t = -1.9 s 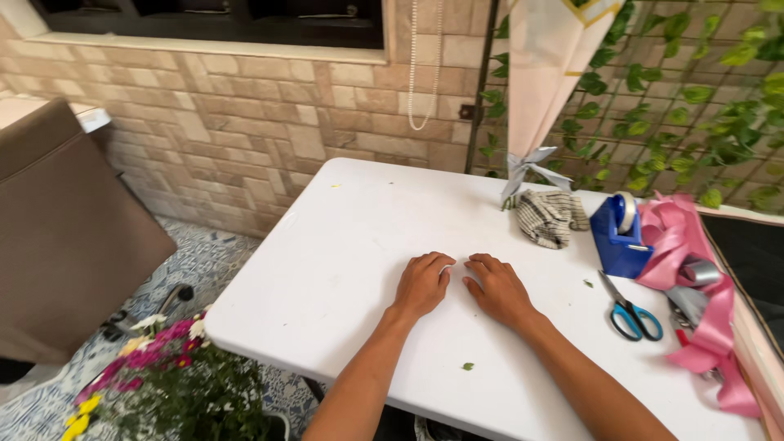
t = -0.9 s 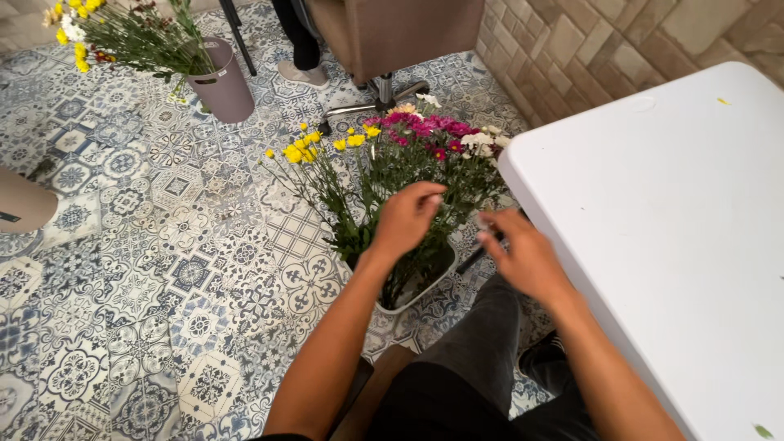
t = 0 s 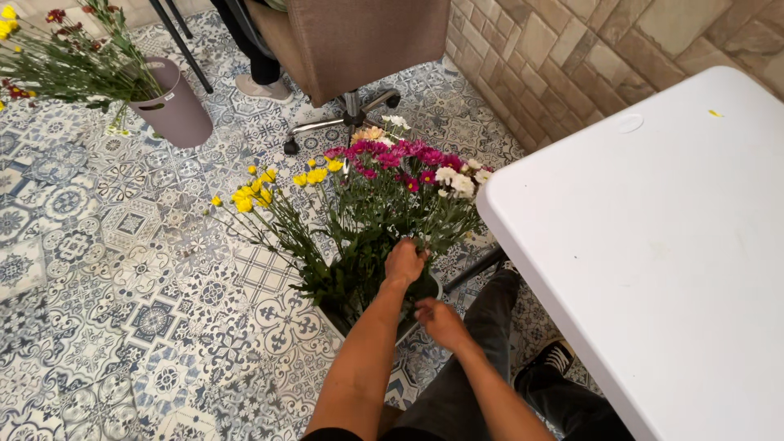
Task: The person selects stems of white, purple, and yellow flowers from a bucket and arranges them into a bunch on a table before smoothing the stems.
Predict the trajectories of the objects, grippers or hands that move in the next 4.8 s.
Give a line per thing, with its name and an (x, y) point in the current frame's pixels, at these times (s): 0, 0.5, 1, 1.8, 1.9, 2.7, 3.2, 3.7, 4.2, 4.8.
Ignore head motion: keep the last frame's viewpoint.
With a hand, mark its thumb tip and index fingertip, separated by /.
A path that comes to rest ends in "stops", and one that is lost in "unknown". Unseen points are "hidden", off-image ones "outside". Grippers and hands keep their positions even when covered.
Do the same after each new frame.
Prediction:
white chrysanthemum stem: (435, 223) (407, 246) (435, 231) (442, 232) (442, 228) (656, 267) outside outside outside (672, 229)
left hand: (426, 251)/(414, 245) (400, 266)/(397, 251) (425, 245)/(425, 239) (392, 288)/(398, 276) (400, 305)/(405, 289) (435, 228)/(450, 223) (612, 205)/(622, 219) (729, 267)/(732, 274) (704, 268)/(714, 272) (586, 240)/(603, 229)
right hand: (416, 315)/(414, 306) (406, 289)/(414, 270) (412, 270)/(408, 258) (421, 268)/(423, 275) (424, 269)/(423, 273) (541, 251)/(523, 246) (711, 342)/(729, 318) outside outside (614, 329)/(616, 304)

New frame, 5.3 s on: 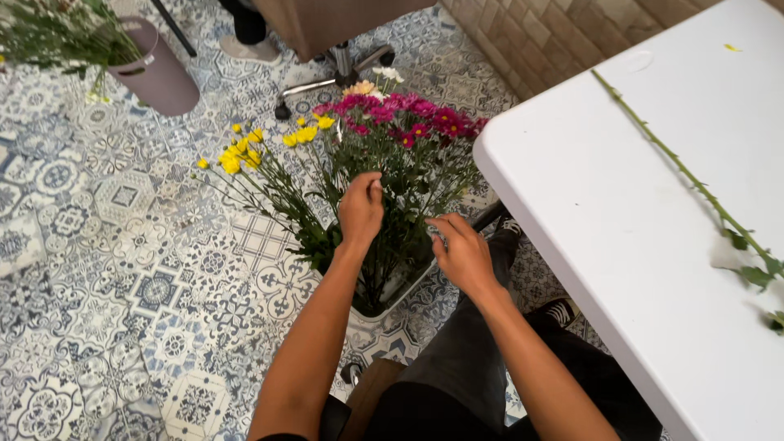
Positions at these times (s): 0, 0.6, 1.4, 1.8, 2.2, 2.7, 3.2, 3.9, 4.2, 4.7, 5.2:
magenta chrysanthemum stem: (426, 172) (423, 173) (407, 202) (401, 184) (430, 177) (436, 177) (436, 168) (557, 186) (636, 205) (771, 302) outside
left hand: (373, 183)/(377, 176) (414, 208)/(403, 204) (405, 227)/(397, 227) (405, 203)/(389, 213) (424, 192)/(404, 204) (429, 196)/(418, 200) (430, 195)/(418, 196) (405, 226)/(412, 208) (433, 184)/(439, 180) (587, 127)/(600, 138) (691, 185)/(703, 187)
right hand: (435, 236)/(425, 221) (436, 233)/(434, 207) (438, 231)/(439, 206) (438, 233)/(439, 207) (414, 240)/(418, 215) (402, 234)/(417, 255) (403, 235)/(421, 255) (427, 204)/(421, 217) (476, 183)/(474, 175) outside outside

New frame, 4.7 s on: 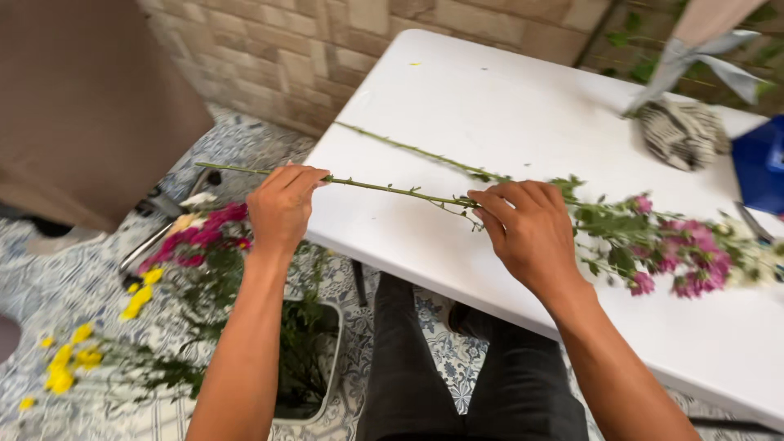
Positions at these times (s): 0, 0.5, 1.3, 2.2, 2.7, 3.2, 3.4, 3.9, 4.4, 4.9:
magenta chrysanthemum stem: (502, 208) (547, 215) stops
peach chrysanthemum stem: (300, 258) (300, 258) (300, 258) (300, 258) (300, 258) (293, 272) (272, 283) (266, 285) (271, 276) (290, 267)
magenta chrysanthemum stem: (263, 250) (263, 250) (263, 250) (263, 250) (263, 250) (258, 276) (228, 289) (233, 283) (274, 264) (274, 264)
left hand: (316, 174)/(327, 177) (419, 166)/(426, 163) (330, 179)/(334, 165) (310, 327)/(309, 326) (311, 328)/(308, 323) (301, 346)/(297, 335) (287, 349)/(282, 343) (278, 341)/(274, 343) (302, 337)/(309, 333) (304, 321)/(306, 316)
right hand: (479, 209)/(475, 197) (561, 217)/(555, 209) (486, 240)/(486, 231) (325, 293)/(332, 281) (318, 296)/(321, 290) (308, 305)/(314, 308) (289, 315)/(301, 318) (295, 307)/(311, 314) (289, 298)/(305, 307) (300, 280)/(295, 275)

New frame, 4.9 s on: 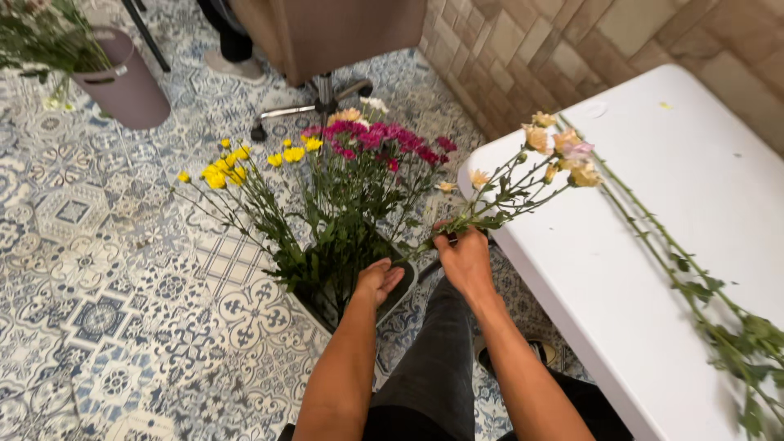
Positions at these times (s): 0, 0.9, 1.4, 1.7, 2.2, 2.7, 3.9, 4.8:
peach chrysanthemum stem: (472, 220) (669, 284) (739, 351) (748, 388) (726, 429) (730, 384) (723, 345) (723, 345)
left hand: (388, 262)/(390, 260) (427, 231)/(422, 231) (578, 185)/(529, 157) (622, 201)/(607, 177) (631, 210)/(622, 199) (639, 208)/(627, 197) (624, 212)/(617, 181) (384, 245)/(390, 242)
right hand: (442, 233)/(438, 225) (631, 297)/(630, 277) (776, 382)/(766, 379) outside/(769, 393) outside/(766, 436) outside/(782, 428) (737, 412)/(717, 388) (406, 246)/(426, 240)

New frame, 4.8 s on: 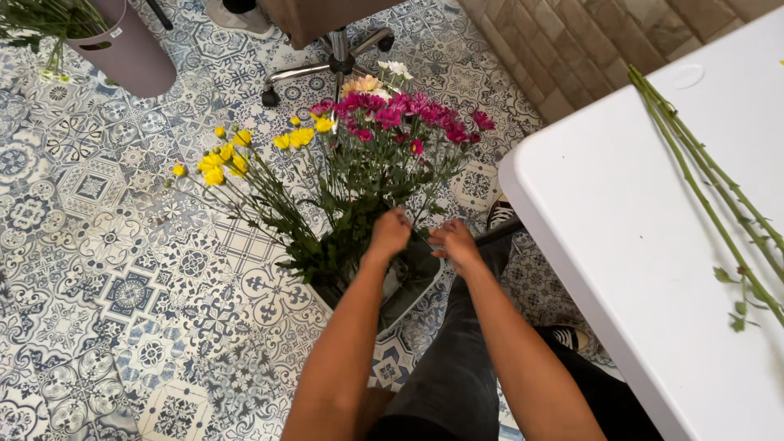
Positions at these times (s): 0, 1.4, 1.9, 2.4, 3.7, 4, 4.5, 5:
magenta chrysanthemum stem: (431, 190) (428, 185) (459, 195) (478, 194) outside outside outside outside
left hand: (406, 226)/(412, 223) (434, 255)/(434, 237) (441, 246)/(437, 243) (459, 256)/(456, 258) (569, 231)/(580, 221) (751, 247)/(773, 252) (756, 302)/(780, 320) outside
right hand: (430, 229)/(452, 220) (429, 217)/(426, 214) (444, 220)/(447, 228) (470, 221)/(474, 225) outside outside outside outside

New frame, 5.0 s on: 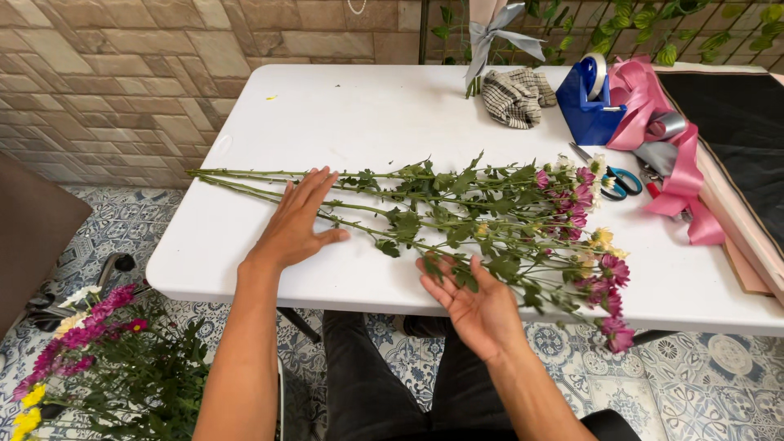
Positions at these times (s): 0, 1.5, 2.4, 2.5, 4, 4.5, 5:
magenta chrysanthemum stem: (435, 251) (439, 213) (441, 213) (439, 214) (318, 233) stops
yellow chrysanthemum stem: (80, 423) (80, 423) (80, 423) (80, 423) (80, 423) (80, 423) (102, 435)
left hand: (355, 234)/(339, 177) (155, 177)/(173, 190) (189, 188)/(192, 182) (201, 185)/(205, 178) outside (109, 431)/(109, 438) (125, 435)/outside
right hand: (476, 257)/(447, 256) (485, 207)/(464, 207) (473, 215)/(454, 214) (473, 216)/(451, 215) (252, 361)/(254, 352) (230, 427)/(224, 425) outside/(253, 440)

